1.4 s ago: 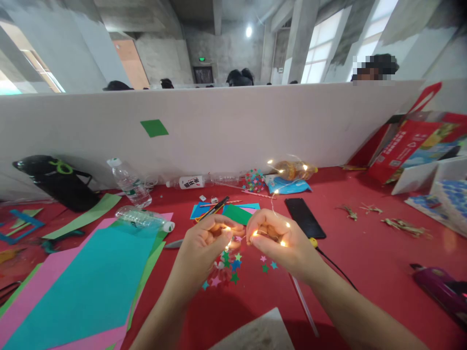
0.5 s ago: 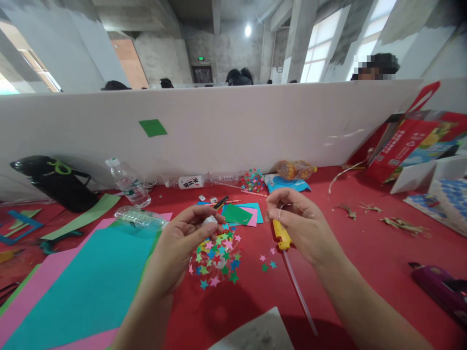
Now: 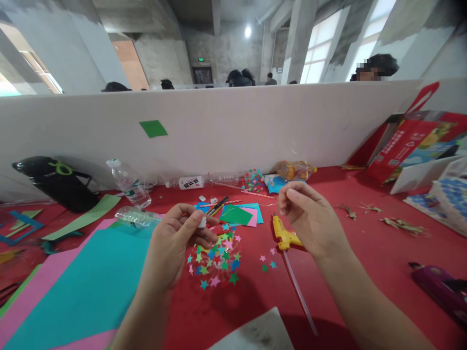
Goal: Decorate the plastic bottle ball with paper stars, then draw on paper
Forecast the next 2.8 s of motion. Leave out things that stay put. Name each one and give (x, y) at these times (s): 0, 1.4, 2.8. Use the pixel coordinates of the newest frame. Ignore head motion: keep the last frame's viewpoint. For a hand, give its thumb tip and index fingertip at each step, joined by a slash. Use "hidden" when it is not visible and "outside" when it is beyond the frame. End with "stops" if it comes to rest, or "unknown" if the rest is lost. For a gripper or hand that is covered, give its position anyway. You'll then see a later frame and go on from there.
LED string lights with white battery box: (202, 222) (129, 217) outside
left hand: (206, 212)/(199, 217) (133, 214)/(136, 221) unknown
right hand: (288, 193)/(289, 192) (296, 181)/(296, 175) (300, 349)/outside

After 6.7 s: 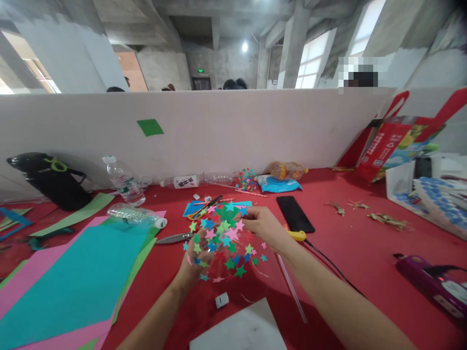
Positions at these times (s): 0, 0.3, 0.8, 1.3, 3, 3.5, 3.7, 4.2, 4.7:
plastic bottle ball with paper stars: (220, 241) (221, 240) (220, 241) hidden (215, 241) (213, 239) (197, 216) (202, 196) (200, 202)
white bottle cap: hidden hidden hidden hidden hidden hidden (215, 228) (220, 217) (223, 225)
left hand: (215, 249)/(209, 228) (219, 249)/(211, 232) (210, 239)/(209, 228) unknown
right hand: (240, 222)/(240, 225) (235, 224)/(235, 226) (244, 224)/(238, 223) (243, 222)/(237, 218) (244, 224)/(240, 225) (245, 217)/(240, 212) (241, 215)/(236, 220) (230, 244)/(234, 258) (226, 223)/(231, 236)

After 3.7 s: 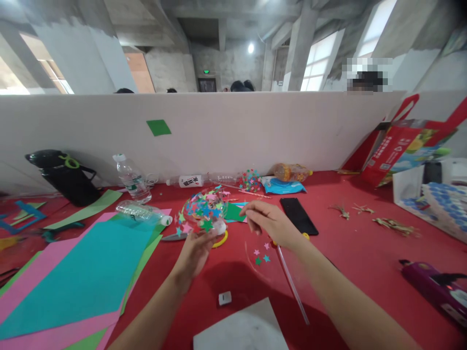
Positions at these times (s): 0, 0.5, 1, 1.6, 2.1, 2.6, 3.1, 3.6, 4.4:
plastic bottle ball with paper stars: (203, 214) (208, 195) (206, 201) (205, 210) (204, 212) (211, 212) (210, 210) (200, 214) (183, 202)
white bottle cap: (220, 227) (226, 216) (228, 224) (233, 226) (230, 233) (234, 238) (234, 235) (230, 230) (225, 234)
left hand: (216, 230)/(214, 222) (218, 213)/(229, 208) (224, 221)/(227, 214) (230, 225)/(230, 220) (232, 230)/(236, 219) (234, 228)/(244, 218) (233, 225)/(241, 214) (228, 222)/(232, 218) (206, 209)/(211, 208)
right hand: (246, 215)/(241, 219) (235, 242)/(239, 257) (232, 222)/(236, 235) (230, 228)/(238, 240) (232, 231)/(242, 247) (230, 241)/(252, 253) (226, 242)/(237, 249) (225, 237)/(228, 228) (226, 241)/(222, 240)

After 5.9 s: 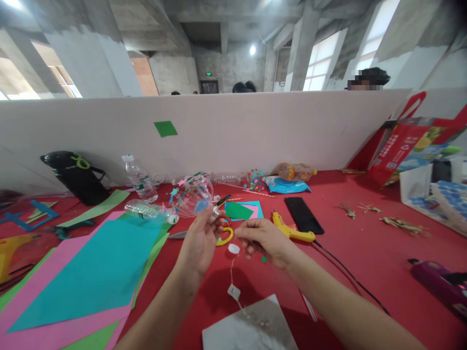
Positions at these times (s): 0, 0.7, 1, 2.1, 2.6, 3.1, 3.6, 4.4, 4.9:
plastic bottle ball with paper stars: (193, 196) (200, 197) (196, 197) (199, 202) (198, 199) (194, 197) (200, 198) (203, 194) (196, 190)
left hand: (212, 207)/(217, 211) (224, 212)/(221, 210) (218, 210)/(221, 211) (227, 213)/(229, 214) (219, 214)/(224, 213) (214, 212)/(220, 208) (222, 214)/(226, 213) (219, 215)/(230, 211) (213, 210)/(222, 205)
right hand: (234, 230)/(238, 237) (235, 228)/(239, 234) (235, 226)/(238, 232) (238, 223)/(238, 220) (249, 216)/(246, 215) (239, 227)/(232, 222) (240, 225)/(235, 217) (242, 226)/(243, 233) (240, 227)/(240, 227)

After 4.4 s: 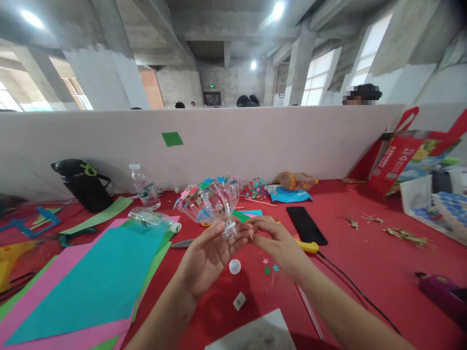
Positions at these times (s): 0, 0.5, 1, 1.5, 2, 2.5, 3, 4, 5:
plastic bottle ball with paper stars: (210, 202) (203, 198) (206, 203) (216, 210) (218, 215) (219, 217) (212, 208) (214, 216) (203, 213)
left hand: (225, 223)/(235, 220) (218, 218)/(227, 214) (225, 221)/(232, 220) (241, 228)/(241, 223) (245, 231)/(245, 226) (246, 229)/(244, 227) (236, 224)/(236, 221) (239, 231)/(233, 228) (234, 221)/(232, 216)
right hand: (247, 235)/(248, 242) (245, 236)/(245, 236) (246, 238)/(247, 245) (245, 233)/(246, 234) (246, 234)/(247, 232) (246, 233)/(250, 234) (239, 240)/(239, 240) (246, 232)/(243, 233) (247, 231)/(247, 231)

